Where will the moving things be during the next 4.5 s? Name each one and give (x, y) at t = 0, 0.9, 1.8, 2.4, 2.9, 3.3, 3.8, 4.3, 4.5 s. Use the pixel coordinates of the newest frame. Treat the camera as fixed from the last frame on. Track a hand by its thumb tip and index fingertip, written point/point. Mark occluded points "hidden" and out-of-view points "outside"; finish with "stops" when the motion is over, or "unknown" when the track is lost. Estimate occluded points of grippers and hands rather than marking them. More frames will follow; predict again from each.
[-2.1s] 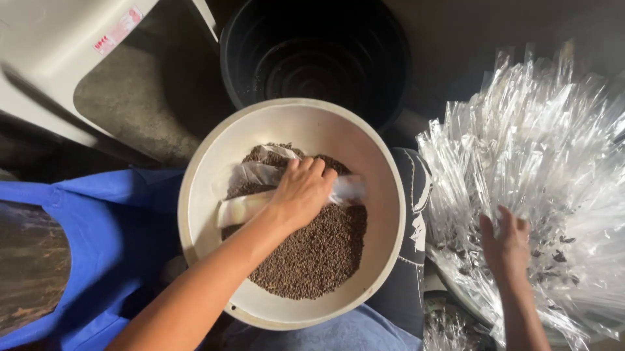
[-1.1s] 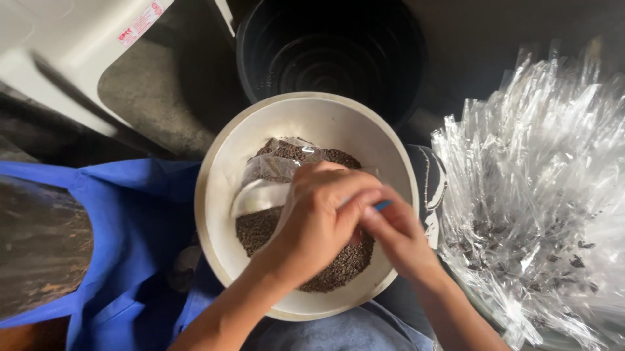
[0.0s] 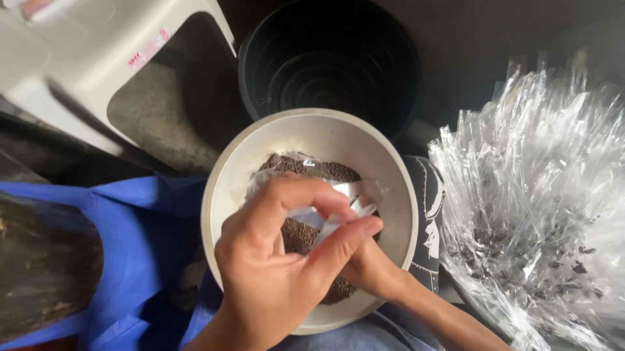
small blue-handled scoop: hidden hidden hidden hidden hidden hidden (449, 199) (489, 182) (426, 247)
clear plastic sleeve: (342, 220) (375, 219) (375, 224) hidden hidden hidden hidden hidden hidden
clear plastic sleeve: hidden hidden hidden (352, 216) (336, 225) (299, 246) (347, 237) (408, 205) (360, 215)
left hand: (372, 218)/(335, 209) (366, 235)/(368, 229) (384, 244)/(376, 242) (372, 191)/(363, 184) (380, 196)/(379, 197) (338, 250)/(289, 240) (380, 242)/(366, 219) (368, 234)/(373, 255) (329, 184)/(331, 180)
right hand: (348, 233)/(338, 217) (398, 216)/(378, 194) (382, 226)/(383, 203) (514, 232)/(523, 221) (352, 214)/(339, 219) (330, 236)/(337, 240) (454, 194)/(432, 190) (460, 179)/(457, 182) (403, 243)/(390, 246)

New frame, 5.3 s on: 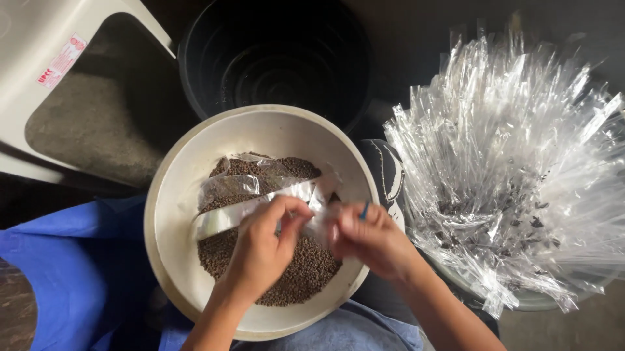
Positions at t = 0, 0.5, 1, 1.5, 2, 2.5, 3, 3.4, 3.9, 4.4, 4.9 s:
small blue-handled scoop: (364, 211) (385, 244) (437, 217) (402, 215) (346, 213) (379, 206) (407, 199) (339, 193) (354, 240) (397, 228) (418, 214)
clear plastic sleeve: (320, 216) (310, 165) hidden hidden hidden hidden hidden hidden hidden hidden hidden
clear plastic sleeve: hidden hidden (325, 179) (241, 281) (311, 259) (287, 220) (332, 192) (325, 182) (325, 255) (327, 161) hidden
left hand: (306, 221)/(307, 216) (263, 117)/(268, 116) (320, 167)/(315, 175) (296, 295)/(261, 280) (335, 263)/(313, 251) (318, 203)/(286, 207) (286, 197)/(292, 197) (321, 216)/(322, 228) (318, 232)/(318, 231) (295, 128)/(294, 136) (318, 154)/(312, 153)
right hand: (341, 223)/(337, 239) (370, 237)/(363, 239) (445, 195)/(424, 207) (297, 229)/(295, 227) (343, 190)/(342, 211) (309, 238)/(298, 217) (376, 196)/(378, 198) (324, 200)/(331, 209) (335, 251)/(337, 267) (383, 227)/(379, 225) (429, 190)/(412, 200)

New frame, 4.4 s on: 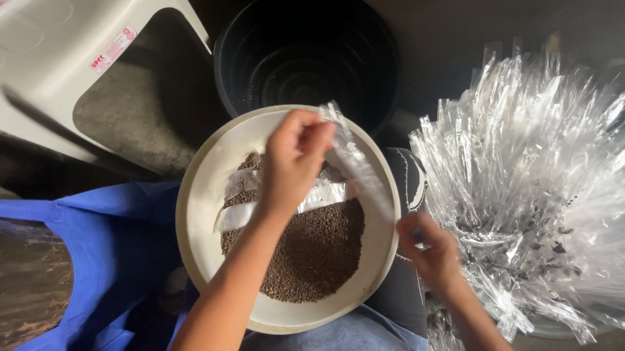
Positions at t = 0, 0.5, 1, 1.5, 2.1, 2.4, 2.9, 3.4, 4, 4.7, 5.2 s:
small blue-handled scoop: (417, 237) (440, 225) (409, 225) (361, 224) (375, 249) (382, 261) (366, 203) (391, 215) (507, 223) (421, 214) (352, 206)
clear plastic sleeve: hidden (347, 177) (295, 265) (330, 262) (361, 211) (319, 218) (338, 211) (346, 210) hidden hidden hidden
clear plastic sleeve: hidden hidden hidden hidden hidden (307, 247) hidden hidden (340, 244) (310, 224) (324, 252)
left hand: (333, 128)/(330, 136) (347, 156)/(343, 154) (329, 275)/(296, 266) (357, 267)/(335, 242) (356, 235)/(356, 239) (288, 177)/(298, 179) (329, 199)/(332, 194) (357, 217)/(361, 219) (333, 220)/(338, 205) (350, 219)/(353, 209) (340, 257)/(314, 252)
right hand: (402, 235)/(399, 232) (454, 202)/(435, 211) (326, 218)/(331, 223) (363, 215)/(354, 228) (372, 195)/(369, 199) (354, 258)/(355, 269) (346, 199)/(345, 205) (359, 206)/(354, 202) (493, 213)/(496, 202) (336, 226)/(330, 229) (349, 192)/(345, 213)

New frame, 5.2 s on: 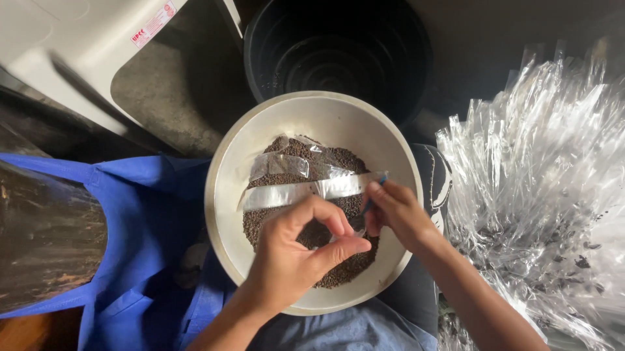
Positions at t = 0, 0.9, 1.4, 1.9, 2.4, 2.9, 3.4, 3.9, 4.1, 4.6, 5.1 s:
small blue-handled scoop: (372, 199) (481, 170) hidden hidden hidden hidden hidden hidden hidden (407, 212) hidden
clear plastic sleeve: (350, 237) (413, 186) (390, 196) (380, 209) (337, 171) hidden hidden hidden hidden hidden hidden
clear plastic sleeve: hidden hidden hidden hidden hidden hidden (340, 182) (351, 210) (370, 259) (374, 246) (377, 218)
left hand: (366, 243)/(341, 236) (384, 221)/(384, 238) (356, 210)/(376, 204) (376, 227)/(371, 222) (301, 115)/(300, 126) (347, 205)/(347, 170) (370, 205)/(373, 190) (406, 217)/(414, 203) (397, 271)/(369, 257) (396, 257)/(378, 231) (419, 246)/(396, 167)
right hand: (371, 185)/(365, 205) (459, 161)/(450, 177) (407, 182)/(387, 165) (382, 202)/(378, 201) (375, 227)/(370, 236) (505, 226)/(523, 218) (479, 209)/(504, 194) (365, 217)/(355, 211) (357, 203)/(353, 207) (409, 203)/(396, 216) (389, 228)/(369, 212)

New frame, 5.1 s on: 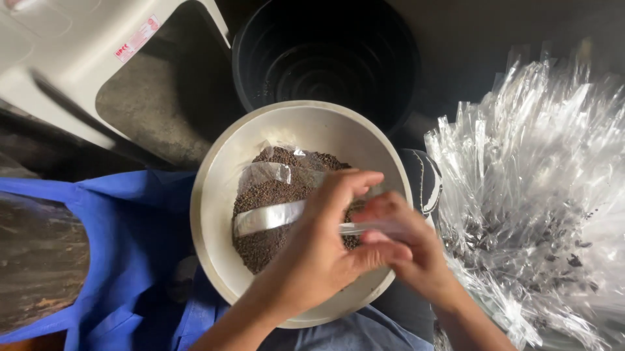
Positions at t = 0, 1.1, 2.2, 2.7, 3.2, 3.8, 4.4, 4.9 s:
small blue-handled scoop: hidden hidden (472, 234) (437, 231) (385, 225) (383, 208) (368, 208) (360, 208)
clear plastic sleeve: hidden hidden hidden (377, 269) (355, 250) (355, 209) (343, 231) (332, 252)
left hand: (401, 259)/(377, 178) (368, 234)/(368, 221) (366, 177)/(369, 182) (365, 253)/(358, 244) (376, 259)/(363, 234) (373, 212)/(371, 188) (384, 229)/(390, 212) (353, 259)/(320, 254)
right hand: (374, 239)/(355, 222) (361, 236)/(362, 230) (496, 214)/(462, 223) (358, 205)/(355, 206) (388, 218)/(380, 225) (364, 219)/(357, 216) (364, 235)/(364, 233) (356, 195)/(352, 215)

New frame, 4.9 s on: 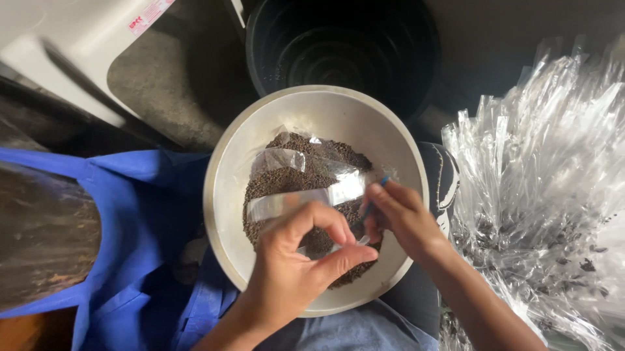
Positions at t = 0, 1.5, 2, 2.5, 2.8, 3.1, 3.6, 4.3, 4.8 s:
small blue-handled scoop: (373, 201) hidden (427, 192) (420, 190) (415, 189) (404, 202) (419, 217) hidden hidden
clear plastic sleeve: (352, 244) (388, 191) (390, 188) (378, 220) (387, 210) (377, 207) (380, 212) hidden hidden
clear plastic sleeve: hidden hidden hidden hidden hidden hidden hidden (378, 179) (371, 201)
left hand: (373, 252)/(340, 245) (364, 221)/(374, 221) (376, 233)/(363, 218) (349, 184)/(345, 178) (360, 222)/(376, 212) (373, 200)/(372, 195) (391, 251)/(388, 220) (386, 173)/(377, 172) (407, 193)/(416, 185)
right hand: (370, 187)/(365, 208) (386, 186)/(386, 199) (400, 185)/(407, 161) (411, 262)/(398, 260) (398, 195)/(385, 188) (380, 197)/(388, 202) (393, 213)/(390, 197) (518, 230)/(510, 225) (352, 195)/(342, 189)

